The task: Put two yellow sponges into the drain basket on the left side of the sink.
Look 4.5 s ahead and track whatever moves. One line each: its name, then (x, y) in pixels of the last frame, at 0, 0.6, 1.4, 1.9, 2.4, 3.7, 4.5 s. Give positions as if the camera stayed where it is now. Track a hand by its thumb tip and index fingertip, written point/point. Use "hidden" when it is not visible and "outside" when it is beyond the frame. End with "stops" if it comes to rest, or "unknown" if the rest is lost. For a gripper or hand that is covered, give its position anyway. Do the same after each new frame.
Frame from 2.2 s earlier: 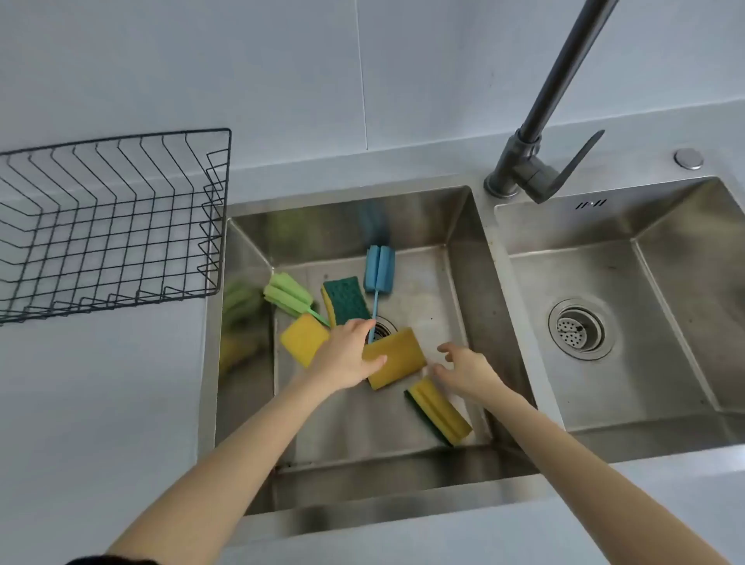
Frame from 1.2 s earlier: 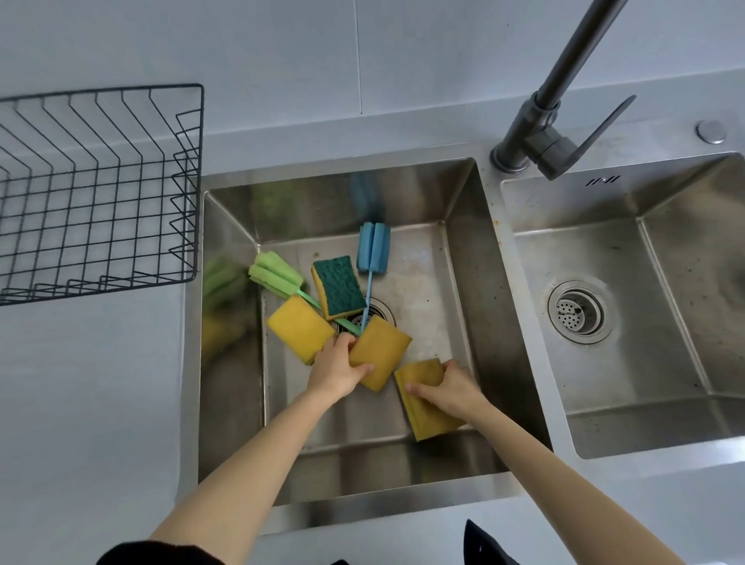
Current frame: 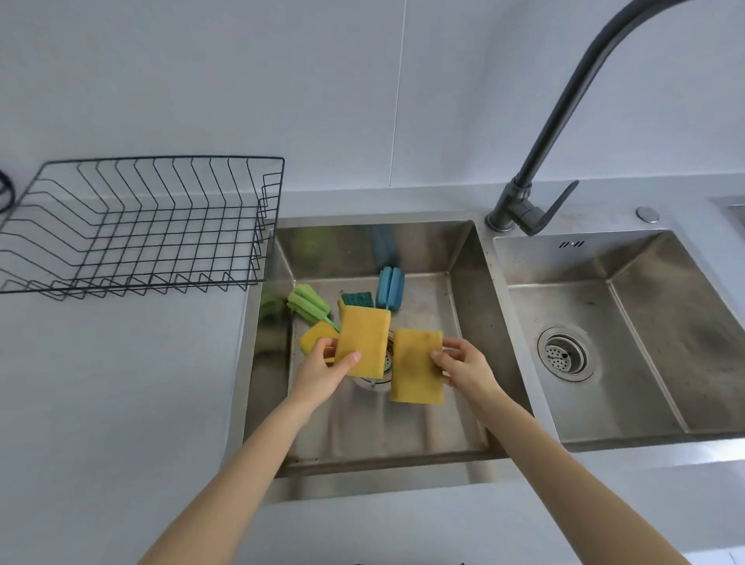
yellow sponge: (363, 341) (286, 299) (152, 220) (147, 199) (154, 212) (205, 215) (202, 209)
stained yellow sponge: (417, 366) (383, 319) (260, 212) (227, 193) (229, 214) (239, 212) (231, 208)
left hand: (359, 349)/(341, 340) (274, 310)/(263, 301) (133, 228)/(130, 228) (127, 202)/(121, 203) (137, 214)/(130, 215) (190, 208)/(176, 210) (209, 228)/(189, 195)
right hand: (431, 351)/(434, 343) (403, 305)/(407, 295) (276, 192)/(291, 189) (238, 175)/(250, 181) (255, 195)/(251, 195) (236, 226)/(224, 180) (225, 227)/(221, 178)

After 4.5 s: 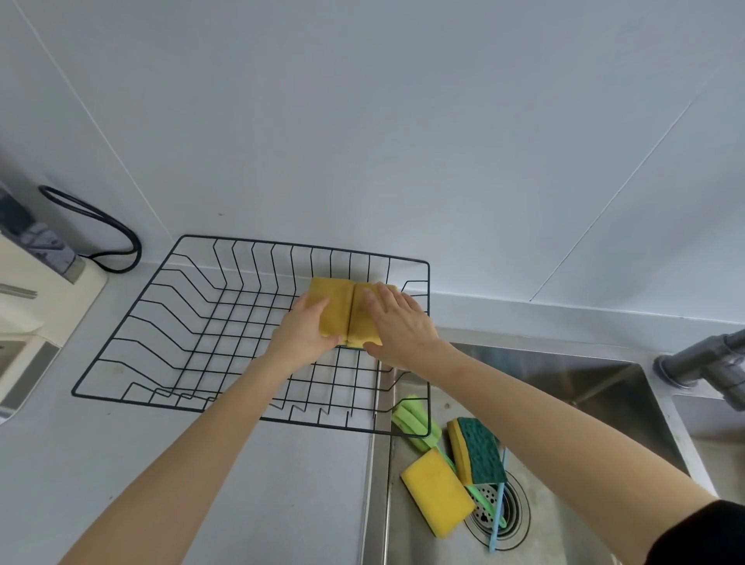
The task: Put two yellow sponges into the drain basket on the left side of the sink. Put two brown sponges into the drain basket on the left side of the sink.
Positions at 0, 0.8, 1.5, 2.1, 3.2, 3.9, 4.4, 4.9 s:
bright yellow sponge: (438, 492) (438, 492) (438, 492) (446, 492) (433, 490) (432, 491) (453, 485) (479, 464)
brown sponge with green scouring side: (476, 451) (476, 451) (476, 451) (475, 446) (486, 471) (489, 481) (518, 470) (549, 443)
left hand: (343, 335)/(324, 291) (468, 378)/(452, 316) (508, 477)/(485, 416) (469, 496)/(446, 448) (452, 522)/(435, 453) (454, 525)/(436, 455) (476, 515)/(455, 450) (509, 520)/(485, 435)
right hand: (363, 340)/(365, 282) (513, 387)/(505, 318) (541, 467)/(530, 406) (487, 477)/(485, 436) (524, 478)/(523, 459) (496, 517)/(489, 436) (522, 512)/(528, 430) (559, 506)/(571, 404)

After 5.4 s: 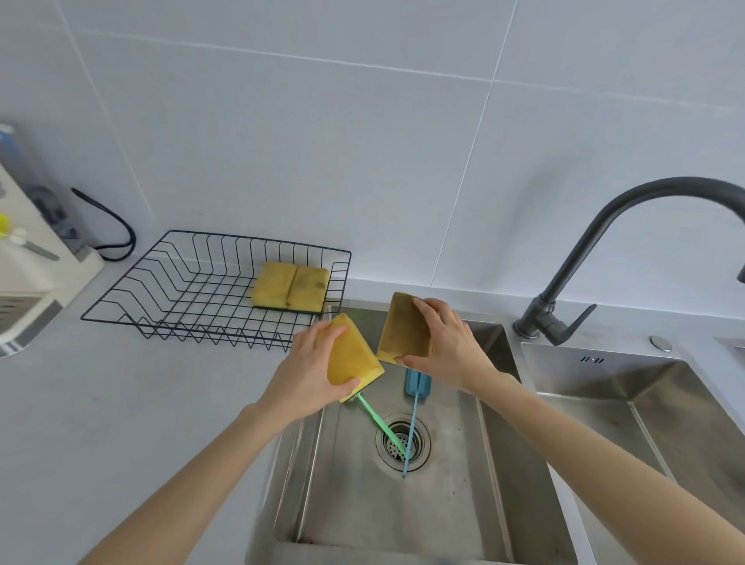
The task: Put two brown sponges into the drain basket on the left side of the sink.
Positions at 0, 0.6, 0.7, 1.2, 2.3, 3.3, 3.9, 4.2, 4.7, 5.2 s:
bright yellow sponge: (350, 356) (267, 319) (250, 307) (195, 279) (191, 264) (210, 277) (211, 276) (203, 277) stops
brown sponge with green scouring side: (404, 330) (334, 296) (317, 289) (260, 269) (235, 276) stops
left hand: (358, 374)/(342, 317) (275, 338)/(260, 283) (259, 329)/(243, 275) (203, 296)/(184, 251) (196, 280)/(187, 242) (206, 293)/(222, 254) (219, 297)/(223, 252) (221, 297)/(218, 253) (247, 287)/(246, 240) (312, 304)/(315, 251)
right hand: (394, 356)/(412, 293) (323, 324)/(342, 263) (308, 317)/(328, 258) (252, 289)/(271, 244) (228, 292)/(241, 257) (232, 295)/(242, 259) (229, 294)/(241, 258) (238, 297)/(246, 259) (273, 289)/(282, 252) (343, 306)/(351, 267)

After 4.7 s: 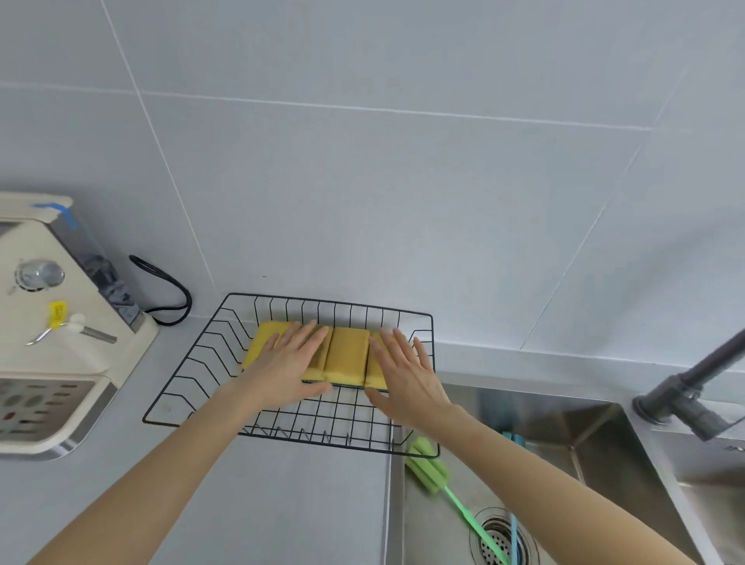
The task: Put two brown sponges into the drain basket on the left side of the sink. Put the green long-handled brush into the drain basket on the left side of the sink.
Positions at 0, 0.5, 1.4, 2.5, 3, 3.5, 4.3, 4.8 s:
green long-handled brush: (451, 495) (451, 495) (451, 495) (448, 491) (460, 497) (519, 497) (569, 416) (457, 374)
left hand: (334, 380)/(328, 318) (429, 417)/(425, 344) (513, 499)/(511, 439) (433, 486)/(452, 452) (443, 483)/(453, 467) (491, 500)/(481, 472) (528, 454)/(519, 400) (410, 401)/(404, 364)
right hand: (363, 381)/(370, 331) (462, 415)/(464, 359) (533, 492)/(522, 445) (500, 530)/(492, 525) (515, 533)/(507, 522) (578, 490)/(572, 485) (663, 378)/(649, 378) (535, 350)/(533, 348)

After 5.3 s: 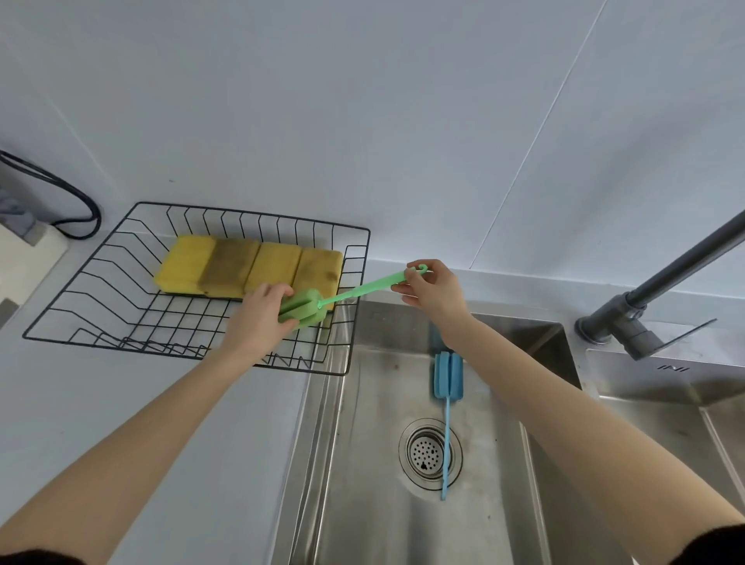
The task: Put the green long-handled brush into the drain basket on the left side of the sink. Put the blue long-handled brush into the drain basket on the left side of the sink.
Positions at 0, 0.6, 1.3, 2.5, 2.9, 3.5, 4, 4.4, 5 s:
blue long-handled brush: (448, 411) (448, 411) (448, 411) (446, 414) (450, 410) (465, 398) (478, 375) (443, 336) (345, 314)
left hand: (298, 319)/(290, 292) (315, 316)/(306, 280) (435, 364)/(442, 332) (458, 391)/(436, 369) (452, 388)/(438, 344) (430, 420)/(447, 370) (404, 384)/(419, 343) (369, 346)/(371, 304) (287, 332)/(284, 294)
right hand: (410, 271)/(408, 267) (425, 289)/(434, 273) (489, 377)/(491, 360) (442, 449)/(446, 440) (456, 449)/(453, 435) (516, 445)/(490, 433) (554, 396)/(542, 388) (534, 341)/(531, 339) (414, 293)/(410, 292)

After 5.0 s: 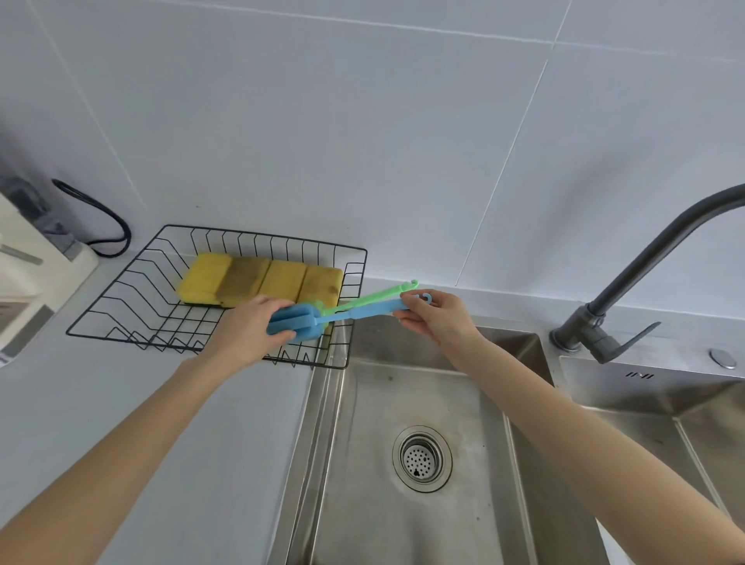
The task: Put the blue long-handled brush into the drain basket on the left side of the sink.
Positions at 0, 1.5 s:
blue long-handled brush: (345, 315) (337, 336)
left hand: (295, 329)/(293, 298) (295, 344)/(297, 321)
right hand: (403, 296)/(399, 295) (387, 312)/(386, 312)

